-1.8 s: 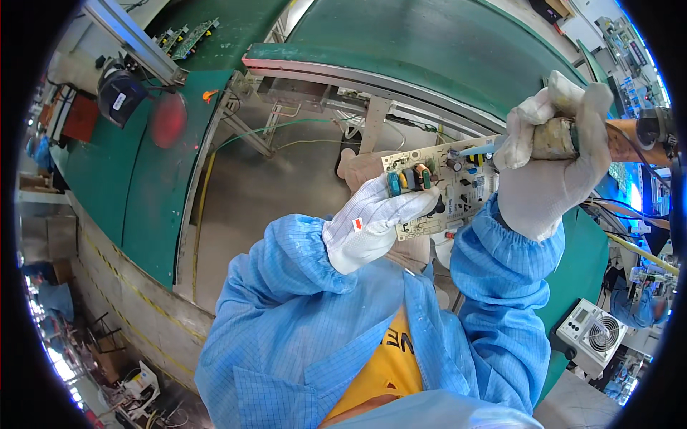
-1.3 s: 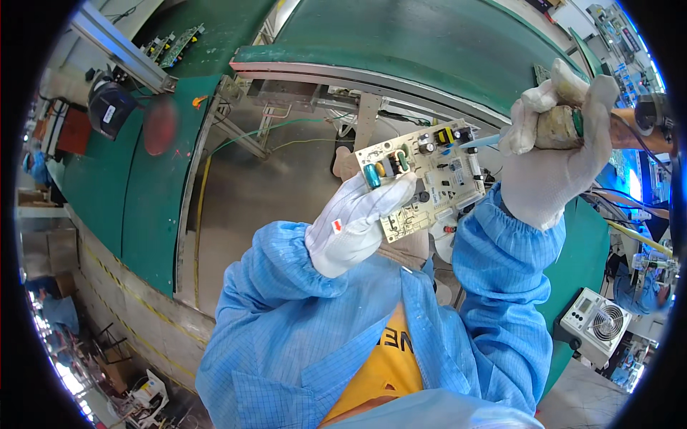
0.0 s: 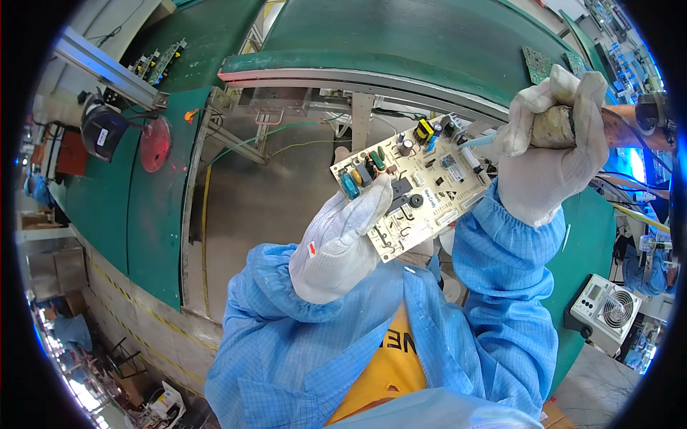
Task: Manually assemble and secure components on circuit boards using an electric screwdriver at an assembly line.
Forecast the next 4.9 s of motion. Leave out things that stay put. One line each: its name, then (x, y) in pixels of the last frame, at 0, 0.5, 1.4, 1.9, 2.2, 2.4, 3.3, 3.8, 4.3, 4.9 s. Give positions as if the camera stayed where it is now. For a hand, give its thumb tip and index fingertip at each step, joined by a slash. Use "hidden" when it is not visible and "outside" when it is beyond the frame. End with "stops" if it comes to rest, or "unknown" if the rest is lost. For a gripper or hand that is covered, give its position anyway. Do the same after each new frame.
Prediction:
glue dispenser with blue nozzle: (565, 127) (573, 139) (596, 152) (595, 240) (595, 240) (595, 240) (607, 164) (588, 143) (592, 144) (588, 136)
cream and green circuit board: (411, 187) (398, 173) (248, 57) (182, 59) (167, 64) stops
cream and green circuit board: (538, 64) (538, 64) (538, 64) (538, 64) (530, 64) (529, 60) (241, 99) (167, 172) (164, 165) (176, 150)
left hand: (380, 189)/(395, 174) (365, 170)/(387, 154) (267, 71)/(272, 58) (176, 77)/(173, 63) (202, 43)/(200, 20) (346, 21)/outside (221, 113)/(216, 87) (151, 189)/(154, 174) (144, 184)/(148, 169) (157, 170)/(162, 154)
right hand: (541, 105)/(582, 71) (567, 116)/(557, 83) (638, 175)/(607, 120) (594, 96)/(574, 91) (553, 96)/(545, 67) (543, 88)/(534, 64) (661, 215)/(635, 117) (615, 134)/(598, 95) (614, 138)/(595, 96) (605, 128)/(592, 89)

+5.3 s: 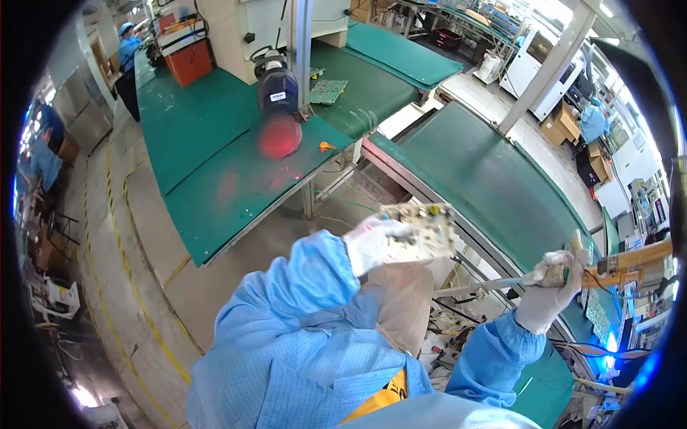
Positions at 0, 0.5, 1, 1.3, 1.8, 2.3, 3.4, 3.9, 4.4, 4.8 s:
glue dispenser with blue nozzle: (560, 276) (553, 266) (554, 274) (559, 272) (557, 272) (560, 273) (559, 285) (560, 284) (570, 299) (572, 303)
cream and green circuit board: (414, 233) (465, 285) (465, 291) (461, 292) (455, 289) (451, 290) (446, 281) (443, 282) (432, 200) (362, 92)
left hand: (409, 229)/(418, 221) (443, 292)/(459, 283) (454, 294)/(467, 284) (441, 297)/(457, 289) (456, 289)/(465, 276) (449, 279)/(458, 274) (445, 261)/(455, 260) (442, 260)/(452, 259) (430, 198)/(442, 185) (360, 101)/(361, 84)
right hand: (583, 262)/(574, 234) (581, 249)/(560, 219) (571, 259)/(557, 232) (581, 261)/(560, 235) (572, 256)/(560, 231) (580, 264)/(562, 238) (582, 274)/(564, 253) (583, 278)/(567, 252) (592, 308)/(583, 273) (597, 302)/(578, 286)

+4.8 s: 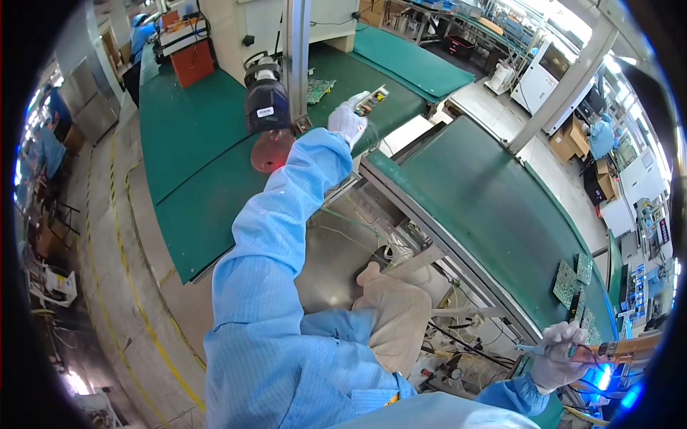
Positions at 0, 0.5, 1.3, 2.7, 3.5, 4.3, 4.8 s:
glue dispenser with blue nozzle: (567, 352) (548, 389) (548, 389) (560, 357) (560, 345) (555, 333) (551, 333)
cream and green circuit board: (368, 103) (345, 107) (336, 100) stops
cream and green circuit board: (565, 283) (566, 284) (533, 258) (275, 175) (376, 227) (465, 334) (466, 336)
left hand: (364, 114)/(367, 95) (372, 129)/(378, 107) (511, 264)/(522, 247) (251, 175)/(263, 168) (360, 234)/(375, 210) (444, 338)/(460, 334) (461, 347)/(469, 326)
right hand: (592, 357)/(576, 337) (565, 314)/(579, 291) (542, 271)/(550, 261) (580, 345)/(594, 322) (588, 334)/(595, 305) (584, 321)/(573, 285) (574, 325)/(564, 293)

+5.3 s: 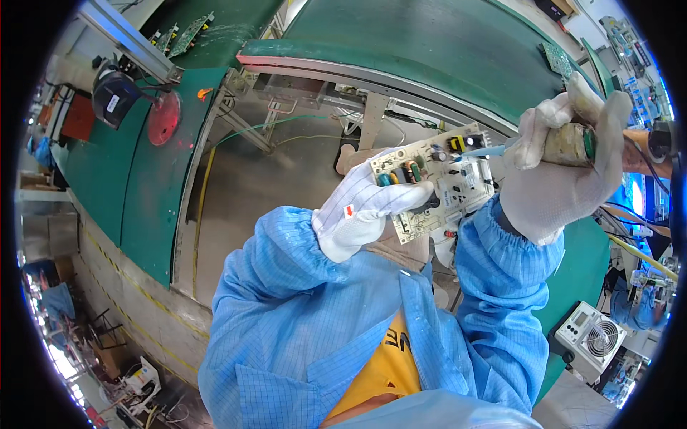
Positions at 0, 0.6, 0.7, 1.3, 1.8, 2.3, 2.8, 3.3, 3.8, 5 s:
glue dispenser with blue nozzle: (577, 145) (567, 140) (570, 140) (571, 145) (580, 155) (576, 161) (569, 164) (586, 177) (582, 243) (582, 243)
cream and green circuit board: (433, 182) (427, 196) (427, 197) (424, 193) (422, 185) (418, 184) (411, 166) (245, 13) (199, 44) (200, 40)
cream and green circuit board: (557, 59) (557, 59) (557, 59) (557, 59) (557, 59) (557, 59) (557, 59) (557, 59) (557, 59) (505, 30)
left hand: (428, 202)/(434, 171) (405, 201)/(419, 182) (405, 202)/(416, 181) (399, 204)/(407, 176) (393, 177)/(408, 165) (385, 178)/(399, 166) (389, 158)/(410, 142) (240, 36)/(228, 14) (226, 40)/(223, 15) (419, 60)/(402, 20)
right hand: (608, 127)/(570, 76) (558, 105)/(584, 79) (568, 114)/(578, 78) (608, 130)/(568, 84) (595, 138)/(580, 94) (579, 144)/(592, 111) (617, 170)/(596, 128) (633, 175)/(603, 157) (550, 69)/(547, 74) (543, 49)/(543, 44)

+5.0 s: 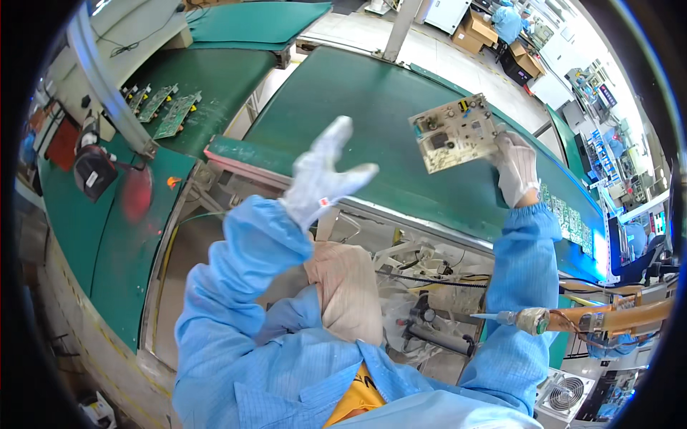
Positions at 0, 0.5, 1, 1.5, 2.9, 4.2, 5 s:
glue dispenser with blue nozzle: (537, 321) (537, 321) (539, 272) (539, 272) (518, 338) (518, 338) (516, 316)
cream and green circuit board: (455, 133) (310, 212) (135, 242) (141, 239) (191, 114) (162, 123) (162, 123)
cream and green circuit board: (509, 166) (509, 166) (509, 166) (509, 166) (498, 170) (355, 246) (137, 240)
left hand: (364, 175)/(351, 132) (308, 239)/(315, 220) (139, 247)/(147, 232) (142, 242)/(151, 228) (193, 132)/(184, 116) (335, 250)/(353, 234) (130, 249)/(136, 232)
right hand: (495, 143)/(496, 136) (577, 243)/(528, 203) (559, 304)/(549, 249) (567, 295)/(551, 238) (492, 186)/(506, 180) (579, 236)/(535, 200) (561, 282)/(548, 234)

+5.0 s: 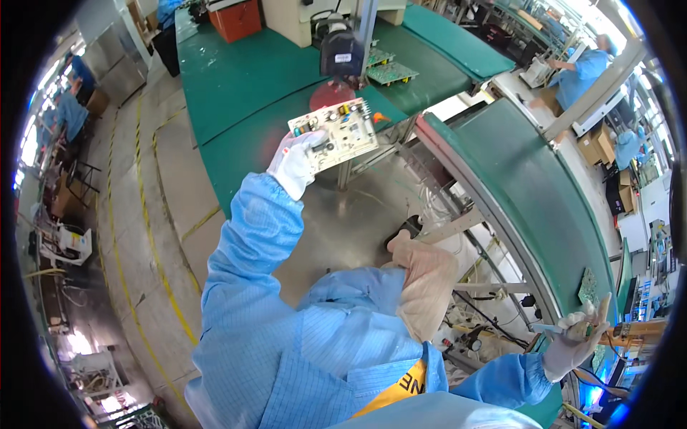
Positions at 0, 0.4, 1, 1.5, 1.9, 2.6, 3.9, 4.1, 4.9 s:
glue dispenser with blue nozzle: (580, 331) (582, 335) (580, 343) (573, 352) (573, 352) (573, 352) (573, 352) (573, 352) (579, 333)
cream and green circuit board: (334, 134) (326, 133) (402, 106) (414, 91) (414, 88) (403, 83) (388, 75) stops
cream and green circuit board: (587, 287) (587, 287) (587, 287) (587, 287) (587, 287) (583, 274) (565, 215) (539, 194) (366, 144)
left hand: (317, 136)/(324, 129) (314, 129)/(325, 124) (401, 110)/(399, 89) (402, 101)/(420, 85) (421, 105)/(414, 84) (390, 91)/(398, 80) (550, 214)/(554, 208) (523, 168)/(532, 175) (348, 137)/(358, 127)
right hand: (607, 322)/(607, 295) (606, 329)/(607, 301) (598, 345)/(600, 304) (593, 314)/(584, 305) (590, 290)/(582, 291) (580, 294)/(587, 296) (589, 258)/(580, 259) (603, 309)/(591, 293) (607, 327)/(605, 301)

